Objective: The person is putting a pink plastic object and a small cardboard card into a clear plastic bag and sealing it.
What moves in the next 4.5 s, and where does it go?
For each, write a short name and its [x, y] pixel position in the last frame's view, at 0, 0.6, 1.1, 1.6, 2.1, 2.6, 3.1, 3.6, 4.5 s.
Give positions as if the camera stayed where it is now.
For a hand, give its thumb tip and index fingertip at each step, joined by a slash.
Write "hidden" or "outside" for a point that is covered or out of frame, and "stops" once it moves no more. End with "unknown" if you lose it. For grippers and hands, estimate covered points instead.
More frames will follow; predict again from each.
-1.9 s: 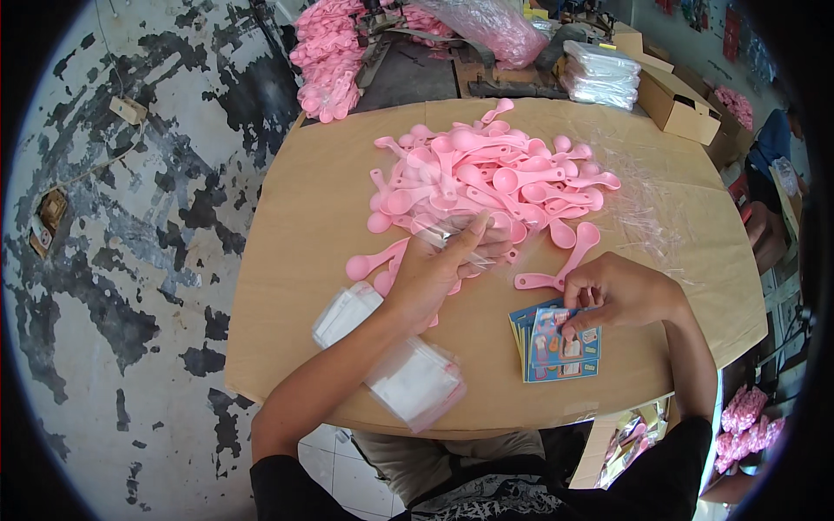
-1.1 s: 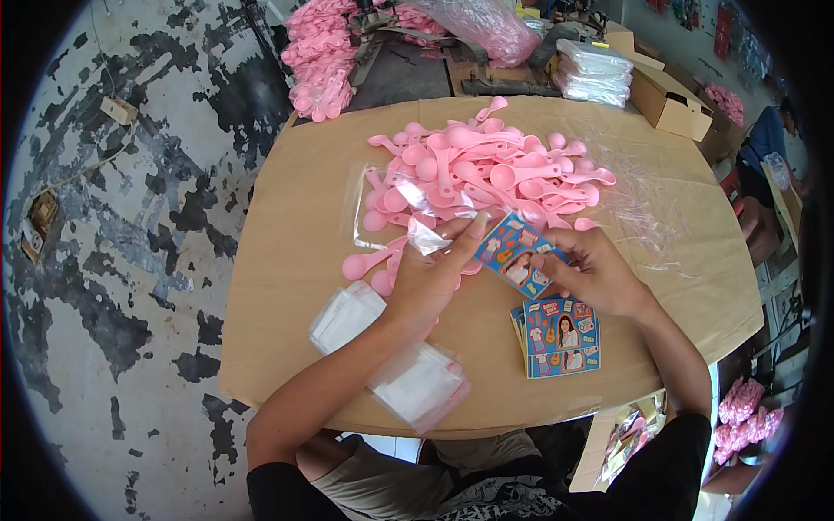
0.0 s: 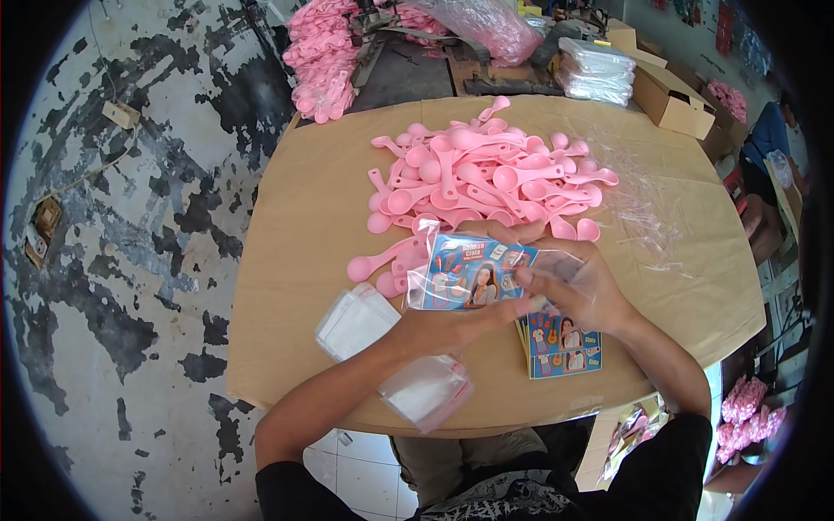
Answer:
clear plastic bag: [489, 271] [469, 240] [461, 223] [480, 240] [570, 194] [488, 260] [496, 247] [493, 271] [486, 274]
blue picture card with yellow back: [477, 272] [419, 239] [408, 224] [430, 240] [532, 200] [496, 288] [494, 302] [484, 313] [481, 303]
pink plastic scoop: [549, 275] [549, 275] [593, 205] [514, 239] [577, 202] [484, 261] [500, 257] [503, 271] [493, 254]
left hand: [533, 312]/[526, 246] [490, 262]/[466, 206] [468, 230]/[446, 183] [494, 248]/[473, 196] [472, 230]/[447, 174] [507, 330]/[498, 244] [498, 243]/[520, 228] [482, 212]/[502, 211] [474, 212]/[492, 207]
right hand: [524, 276]/[522, 269] [573, 244]/[567, 240] [594, 219]/[594, 206] [564, 243]/[549, 227] [632, 183]/[630, 171] [491, 224]/[493, 216] [509, 195]/[504, 190] [523, 196]/[519, 173] [670, 179]/[662, 168]

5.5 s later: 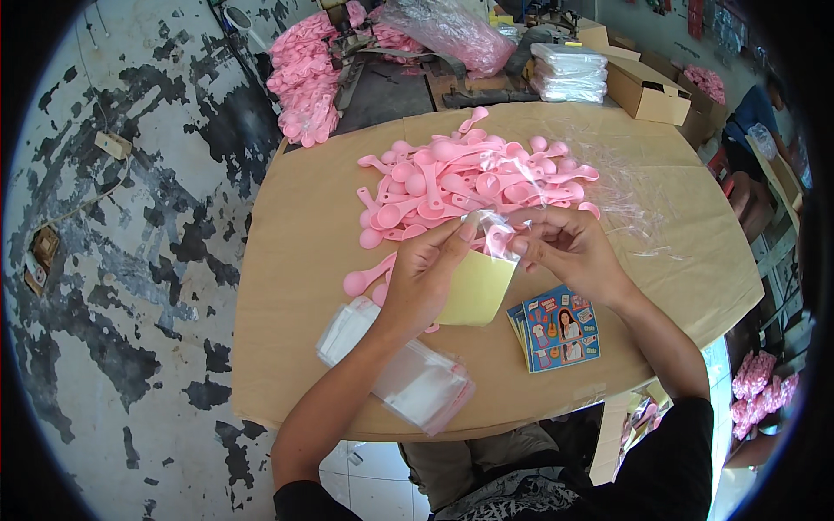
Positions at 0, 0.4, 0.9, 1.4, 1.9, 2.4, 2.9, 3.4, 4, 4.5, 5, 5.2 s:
clear plastic bag: [485, 260] [494, 264] [489, 286] [487, 291] [490, 282] [599, 234] hidden hidden hidden hidden hidden hidden
blue picture card with yellow back: [474, 289] [491, 285] [486, 300] [481, 302] [485, 297] [596, 259] hidden hidden hidden hidden hidden hidden
pink plastic scoop: [496, 244] [500, 238] [501, 258] [503, 262] [499, 251] [607, 184] hidden hidden hidden hidden hidden hidden
clear plastic bag: hidden hidden hidden hidden hidden [390, 382] [390, 382] [406, 337] [465, 252] [398, 215] [375, 233] [397, 214]
blue picture card with yellow back: [562, 331] [562, 331] [562, 331] [562, 331] [562, 331] [562, 331] [562, 331] [562, 331] [563, 334] [557, 302] [497, 250] [487, 262]
left hand: [468, 227]/[488, 216] [477, 237]/[493, 221] [471, 254]/[500, 239] [460, 261]/[482, 265] [486, 288]/[466, 265] [415, 310]/[416, 268] [402, 407]/[390, 375] [398, 410]/[399, 395] [444, 212]/[463, 210] [442, 217]/[449, 210] [452, 226]/[454, 209] [471, 238]/[472, 230]
right hand: [515, 246]/[503, 225] [521, 236]/[507, 219] [549, 260]/[518, 251] [554, 269]/[525, 269] [558, 248]/[532, 238] [613, 234]/[591, 157] [477, 352]/[475, 325] [446, 303]/[445, 298] [562, 300]/[555, 281] [557, 298]/[560, 292] [517, 250]/[504, 243] [508, 271]/[497, 265]

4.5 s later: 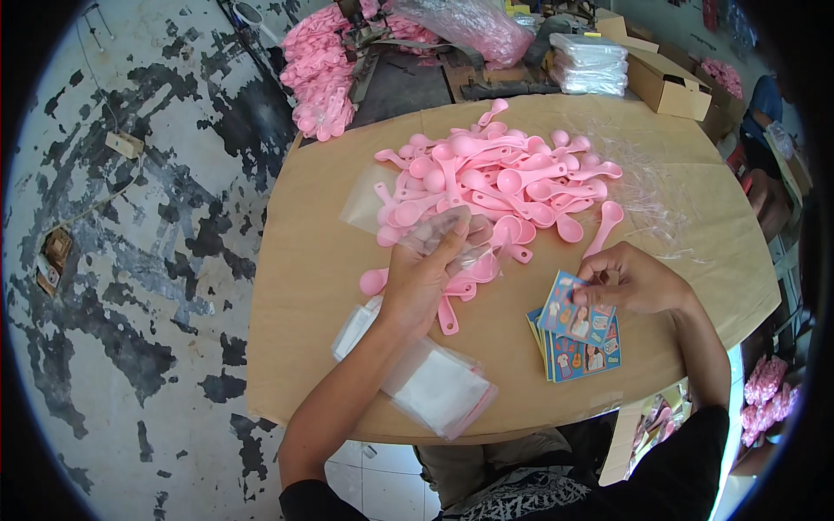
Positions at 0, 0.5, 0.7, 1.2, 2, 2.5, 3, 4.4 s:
clear plastic bag: [414, 221] [390, 240] [413, 221] [492, 289] [476, 263] [460, 260] [552, 259] [490, 289]
blue picture card with yellow back: [577, 309] [518, 254] [507, 266] [486, 273] [428, 257] [417, 253] [506, 238] [485, 316]
pink plastic scoop: [605, 225] [605, 225] [605, 225] [605, 225] [606, 226] [566, 259] [601, 235] [488, 262]
left hand: [461, 218]/[468, 210] [471, 228]/[474, 209] [491, 241]/[492, 231] [502, 252]/[506, 210] [490, 267]/[468, 217] [481, 261]/[460, 203] [467, 237]/[461, 188] [471, 228]/[487, 214]
right hand: [578, 304]/[580, 297] [538, 253]/[525, 245] [528, 275]/[517, 268] [525, 271]/[515, 264] [605, 240]/[606, 229] [573, 265]/[569, 267] [618, 215]/[622, 227] [490, 216]/[481, 196]

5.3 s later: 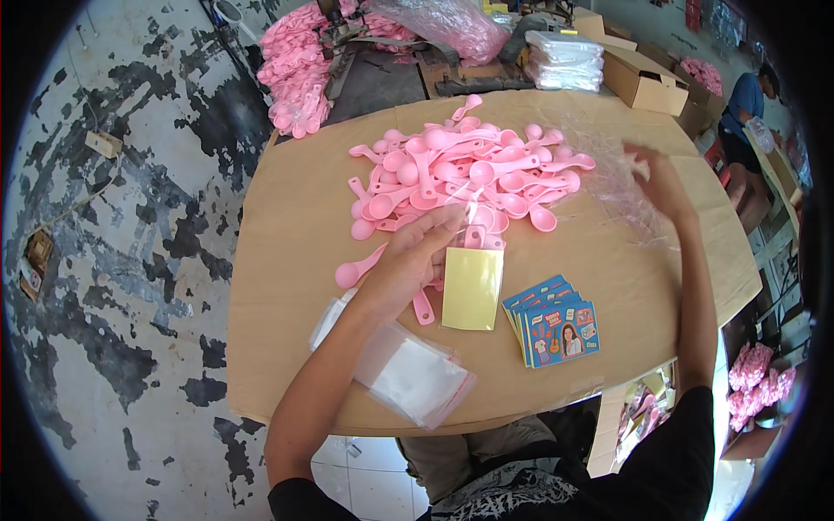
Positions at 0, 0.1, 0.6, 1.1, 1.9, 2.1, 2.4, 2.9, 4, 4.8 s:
clear plastic bag: [474, 263] [472, 259] [473, 256] [503, 272] [487, 277] [483, 269] [491, 262] [490, 268] [482, 285] [487, 288]
blue picture card with yellow back: [472, 289] [471, 285] [471, 278] [501, 296] [487, 304] [485, 303] [490, 283] [490, 288] [480, 294] [485, 299]
pink plastic scoop: [474, 238] [472, 234] [473, 232] [506, 237] [482, 263] [478, 261] [488, 243] [490, 241] [487, 247] [489, 251]
left hand: [452, 212]/[468, 211] [453, 219]/[472, 219] [454, 214]/[473, 215] [479, 234]/[496, 217] [462, 220]/[470, 200] [443, 213]/[457, 199] [446, 211]/[463, 188] [469, 228]/[481, 219] [456, 246]/[472, 250] [475, 286]/[460, 268]
right hand: [629, 162]/[627, 142] [641, 142]/[637, 123] [644, 158]/[634, 154] [502, 252]/[491, 227] [504, 260]/[491, 250] [502, 262]/[489, 253] [507, 248]/[495, 240] [513, 243]/[498, 230] [529, 266]/[511, 265] [537, 266]/[518, 270]

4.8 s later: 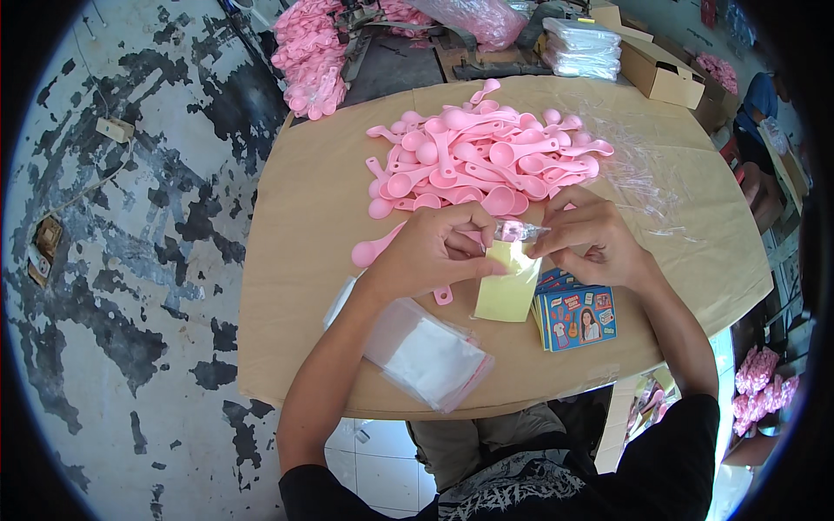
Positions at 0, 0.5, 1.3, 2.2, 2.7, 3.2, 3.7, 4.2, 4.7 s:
clear plastic bag: [509, 271] [532, 233] hidden hidden hidden hidden hidden hidden hidden
blue picture card with yellow back: [507, 283] [528, 251] hidden hidden hidden hidden hidden hidden hidden
pink plastic scoop: [512, 233] [540, 189] hidden hidden hidden hidden hidden hidden hidden
clear plastic bag: hidden [414, 345] [414, 345] [465, 264] [478, 201] [476, 203] [500, 232] [486, 193] [510, 208]
blue picture card with yellow back: [580, 319] [580, 319] [580, 319] [580, 319] [580, 314] [547, 214] [514, 222] [515, 208] [517, 211]
left hand: [497, 269]/[482, 249] [495, 249]/[493, 201] [413, 363]/[406, 340] [484, 351]/[475, 292] [471, 167]/[483, 162] [466, 178]/[478, 174] [505, 208]/[511, 193] [480, 187]/[503, 177] [492, 200]/[509, 193]
right hand: [560, 251]/[541, 254] [551, 227]/[542, 170] [531, 319]/[530, 298] [500, 247]/[501, 252] [580, 302]/[573, 272] [561, 203]/[554, 209] [538, 228]/[528, 222] [536, 225]/[524, 220] [542, 211]/[528, 207]

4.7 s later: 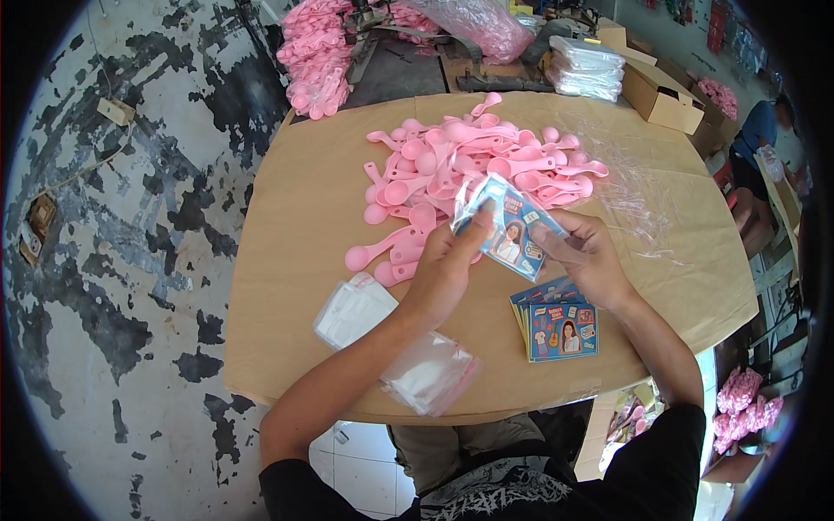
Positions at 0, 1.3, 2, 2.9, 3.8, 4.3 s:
clear plastic bag: [506, 225] [423, 190] [428, 196] [462, 202] [519, 210] [503, 219]
blue picture card with yellow back: [512, 228] [381, 189] [384, 196] [410, 202] [521, 236] [497, 266]
pink plastic scoop: hidden [497, 182] [501, 197] [522, 200] [510, 218] [520, 230]
left hand: [488, 215]/[504, 209] [435, 191]/[418, 165] [439, 184]/[422, 149] [477, 214]/[449, 163] [509, 248]/[491, 176] [502, 287]/[509, 255]
right hand: [536, 229]/[522, 224] [518, 185]/[507, 171] [531, 192]/[515, 192] [554, 191]/[543, 190] [539, 130]/[572, 166] [505, 152]/[498, 140]

